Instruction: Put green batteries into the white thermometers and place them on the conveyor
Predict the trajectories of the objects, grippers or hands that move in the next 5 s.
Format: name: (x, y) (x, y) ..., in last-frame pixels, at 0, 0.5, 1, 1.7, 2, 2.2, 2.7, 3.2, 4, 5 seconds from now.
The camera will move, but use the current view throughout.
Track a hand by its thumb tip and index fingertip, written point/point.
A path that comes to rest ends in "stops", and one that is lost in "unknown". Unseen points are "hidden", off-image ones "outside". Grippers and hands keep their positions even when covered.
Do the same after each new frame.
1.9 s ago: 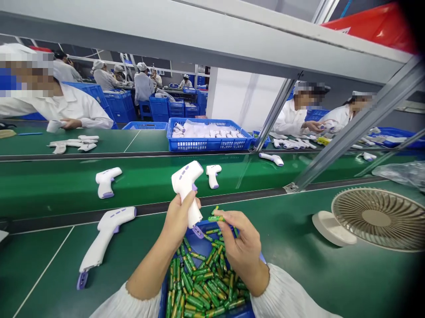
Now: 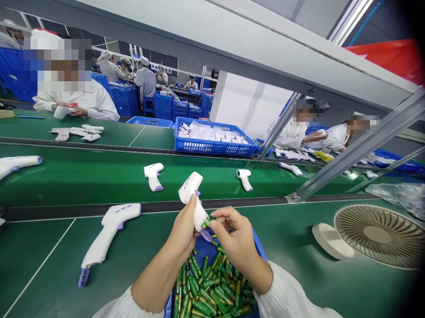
white thermometer: (193, 196) (199, 198) (274, 185) stops
white thermometer: (153, 175) (153, 175) (172, 171) (204, 195) (202, 198) (201, 199) (195, 199) (205, 199) (203, 178) (217, 177)
white thermometer: (15, 164) (15, 164) (15, 164) (15, 164) (15, 164) (15, 164) (15, 164) (15, 164) (15, 164) (204, 189)
green battery: hidden hidden (209, 242) (223, 227) (212, 226) (205, 224) (199, 218) hidden hidden hidden
green battery: hidden hidden hidden hidden hidden hidden (200, 242) (213, 226) hidden hidden
left hand: (196, 194)/(202, 203) (200, 198)/(203, 211) (191, 177)/(186, 175) (213, 196)/(209, 213) (207, 195)/(209, 211) (202, 193)/(206, 209) (194, 192)/(202, 206) (209, 199)/(210, 214) (207, 187)/(199, 189) (198, 191)/(201, 199)
right hand: (208, 227)/(211, 219) (203, 223)/(204, 224) (213, 242)/(216, 244) (229, 231)/(230, 225) (220, 236)/(214, 232) (223, 237)/(215, 230) (203, 249)/(202, 248) (219, 237)/(214, 230) (221, 222)/(216, 225) (213, 228)/(210, 226)

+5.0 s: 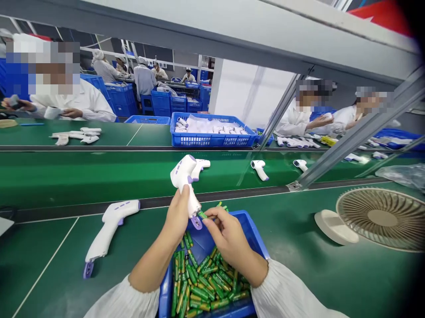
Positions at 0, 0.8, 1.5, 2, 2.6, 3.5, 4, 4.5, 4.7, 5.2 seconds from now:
white thermometer: (185, 181) (169, 190) (163, 188) (165, 194) (164, 191) (173, 186) (163, 170) (227, 167) stops
white thermometer: (110, 226) (110, 226) (110, 226) (110, 226) (110, 226) (110, 226) (110, 226) (112, 211) (151, 182) (178, 188)
green battery: hidden hidden (203, 204) (189, 203) hidden hidden hidden hidden hidden hidden
green battery: hidden hidden hidden hidden hidden hidden hidden hidden (188, 220) (188, 210)
left hand: (188, 184)/(194, 192) (177, 186)/(186, 191) (181, 183)/(190, 193) (182, 186)/(190, 196) (180, 185)/(190, 194) (186, 186)/(192, 199) (173, 173)/(170, 174) (127, 218)/(120, 227) (151, 184)/(163, 189) (177, 187)/(186, 195)
right hand: (206, 219)/(204, 217) (193, 260)/(196, 261) (203, 211)/(201, 198) (198, 215)/(189, 210) (203, 215)/(199, 208) (191, 206)/(190, 207) (191, 215)/(193, 227) (188, 247)/(194, 249) (188, 227)/(186, 230) (195, 211)/(200, 220)

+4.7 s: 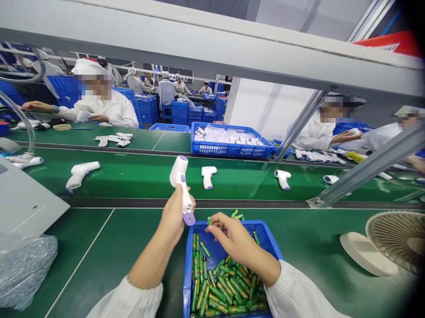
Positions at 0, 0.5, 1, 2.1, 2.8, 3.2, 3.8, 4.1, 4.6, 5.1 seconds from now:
white thermometer: (181, 183) (203, 190) (202, 191) (205, 192) (206, 192) (202, 191) (211, 186) (202, 175) (207, 177) (207, 177)
white thermometer: (80, 174) (80, 174) (80, 174) (80, 174) (80, 174) (80, 174) (80, 174) (80, 174) (167, 176) (200, 193)
green battery: (210, 221) (210, 212) (198, 206) (200, 207) hidden hidden hidden hidden hidden hidden
left hand: (182, 185)/(189, 190) (201, 189)/(208, 198) (197, 191)/(202, 195) (195, 189)/(204, 196) (204, 191)/(208, 202) (206, 192)/(209, 207) (213, 189)/(212, 205) (204, 174)/(201, 180) (176, 177)/(177, 186) (201, 190)/(206, 196)
right hand: (209, 227)/(208, 230) (217, 213)/(221, 222) (206, 258)/(212, 251) (200, 267)/(201, 252) (213, 220)/(206, 205) (211, 212)/(207, 213) (216, 209)/(212, 208) (216, 211)/(212, 209) (200, 261)/(196, 257) (203, 277)/(201, 260)

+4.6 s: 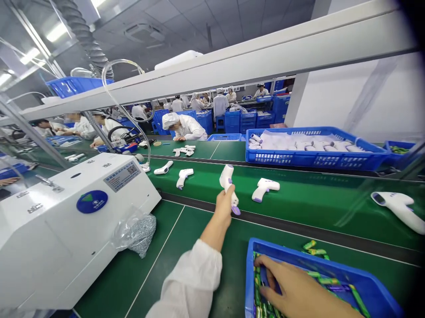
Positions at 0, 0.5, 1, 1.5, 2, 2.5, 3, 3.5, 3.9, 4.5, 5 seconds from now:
white thermometer: (228, 185) (274, 213) (259, 204) (258, 201) (264, 209) (260, 206) (261, 206) (266, 204) (283, 202) (320, 199) (320, 199)
white thermometer: (184, 177) (184, 177) (184, 177) (184, 177) (184, 177) (184, 177) (184, 177) (184, 177) (184, 177) (253, 183) (254, 190)
green battery: hidden hidden (289, 243) (288, 240) (272, 239) (263, 226) hidden hidden hidden hidden hidden
left hand: (233, 186)/(234, 194) (263, 204)/(268, 211) (260, 206)/(267, 209) (262, 208)/(264, 205) (259, 205)/(269, 212) (254, 203)/(265, 213) (257, 203)/(268, 215) (261, 206)/(270, 220) (278, 204)/(280, 220) (258, 190)/(250, 181) (264, 197)/(266, 202)
right hand: (262, 284)/(257, 277) (266, 305)/(263, 284) (291, 253)/(286, 254) (295, 248)/(291, 254) (278, 242)/(287, 251) (285, 253)/(272, 240) (279, 238)/(269, 233) (271, 238)/(265, 224) (283, 226)/(282, 228) (279, 299)/(276, 295) (282, 281)/(280, 279)

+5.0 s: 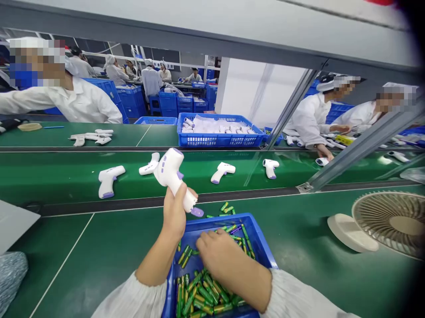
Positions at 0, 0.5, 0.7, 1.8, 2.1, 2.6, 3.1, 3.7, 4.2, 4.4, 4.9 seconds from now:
white thermometer: (174, 177) (177, 186) (176, 193) (178, 189) (173, 189) (170, 181) (203, 170) stops
white thermometer: (110, 179) (110, 179) (110, 179) (110, 179) (110, 179) (110, 179) (141, 169) (186, 175) (182, 182) (176, 180) (181, 188)
green battery: hidden (195, 214) (187, 203) hidden hidden hidden hidden hidden hidden hidden hidden
green battery: hidden hidden hidden hidden hidden hidden hidden (221, 222) (202, 210) (198, 214) (193, 211)
left hand: (184, 182)/(188, 186) (189, 185)/(194, 193) (186, 184)/(193, 194) (193, 188)/(197, 196) (190, 186)/(195, 200) (185, 183)/(182, 191) (153, 172)/(145, 174) (192, 178)/(198, 187) (192, 188)/(199, 195) (190, 189)/(193, 193) (187, 185)/(198, 195)
right hand: (204, 249)/(203, 248) (191, 214)/(200, 218) (200, 216)/(203, 223) (196, 214)/(203, 203) (192, 210)/(189, 207) (198, 205)/(194, 194) (214, 201)/(211, 206) (222, 229)/(217, 226) (198, 213)/(204, 211) (203, 220)/(201, 208) (198, 215)/(191, 216)

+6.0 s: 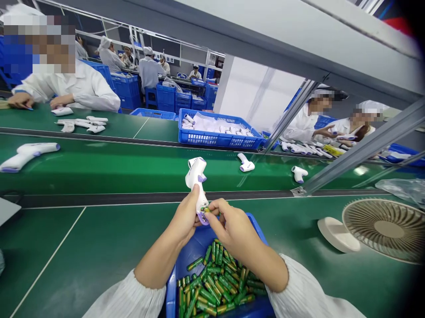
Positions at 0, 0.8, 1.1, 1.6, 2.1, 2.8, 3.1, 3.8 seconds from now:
white thermometer: (198, 188) (201, 184) (203, 186) (181, 163) (200, 164) stops
white thermometer: (28, 155) (28, 155) (28, 155) (28, 155) (114, 175) (223, 200) (224, 199) (220, 203)
green battery: hidden hidden hidden hidden hidden (217, 236) (221, 222) (217, 223)
left hand: (200, 184)/(206, 196) (204, 188)/(207, 202) (205, 188)/(209, 202) (179, 166)/(178, 168) unknown
right hand: (210, 216)/(210, 215) (205, 208)/(203, 210) (205, 209)/(204, 210) (190, 228)/(193, 240) (191, 228)/(189, 236) (223, 235)/(218, 231) (232, 225)/(221, 217) (223, 244)/(223, 243)

